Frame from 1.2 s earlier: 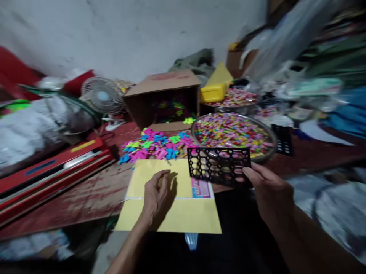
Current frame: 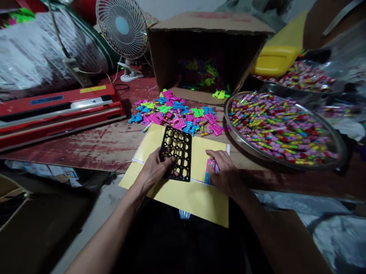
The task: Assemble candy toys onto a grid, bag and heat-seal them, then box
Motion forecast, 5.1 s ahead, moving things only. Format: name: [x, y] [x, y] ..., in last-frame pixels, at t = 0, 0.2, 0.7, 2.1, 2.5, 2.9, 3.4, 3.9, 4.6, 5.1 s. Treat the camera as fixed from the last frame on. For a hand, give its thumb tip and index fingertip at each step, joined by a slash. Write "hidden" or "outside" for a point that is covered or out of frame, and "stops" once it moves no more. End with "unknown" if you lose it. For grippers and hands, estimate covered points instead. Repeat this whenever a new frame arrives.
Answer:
black plastic grid: [176, 154] [177, 155] [177, 154] [178, 156] [176, 158] [192, 166] [182, 165] [187, 163] [190, 163] [190, 163]
pink and blue Toy Candy label: [211, 170] [211, 170] [211, 170] [227, 174] [246, 184] [217, 173] [191, 164] [198, 157] [185, 174] [185, 175]
left hand: [177, 158]/[173, 151] [176, 158]/[172, 150] [177, 158]/[171, 152] [176, 159]/[171, 154] [177, 161]/[173, 154] [187, 164]/[187, 158] [160, 176]/[162, 163] [176, 184]/[161, 158] [184, 194]/[168, 160] [183, 194]/[167, 161]
right hand: [211, 164]/[205, 154] [211, 166]/[204, 154] [212, 165]/[204, 153] [235, 167]/[234, 155] [262, 182]/[265, 167] [224, 162]/[223, 150] [194, 151]/[194, 142] [197, 149]/[198, 140] [184, 164]/[185, 154] [184, 166]/[184, 156]

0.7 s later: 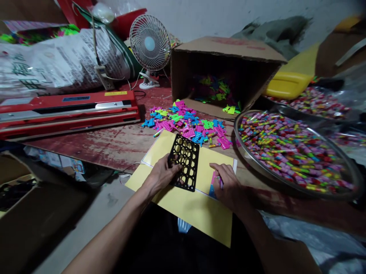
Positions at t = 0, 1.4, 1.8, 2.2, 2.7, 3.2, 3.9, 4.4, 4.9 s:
black plastic grid: [184, 162] [185, 164] [184, 166] [197, 176] [188, 173] [193, 172] [196, 172] stops
pink and blue Toy Candy label: [217, 183] [232, 189] [252, 202] [222, 186] [197, 174] [204, 168] [189, 183] stops
left hand: [184, 166]/[179, 159] [184, 166]/[179, 161] [185, 169]/[181, 161] [194, 173]/[194, 167] [167, 182]/[170, 169] [181, 191]/[169, 164] [187, 204]/[175, 167] [186, 203]/[174, 167] [182, 199]/[174, 167]
right hand: [218, 178]/[210, 165] [242, 183]/[242, 171] [271, 202]/[274, 187] [232, 176]/[231, 164] [203, 161]/[203, 153] [205, 159]/[207, 151] [191, 173]/[192, 163] stops

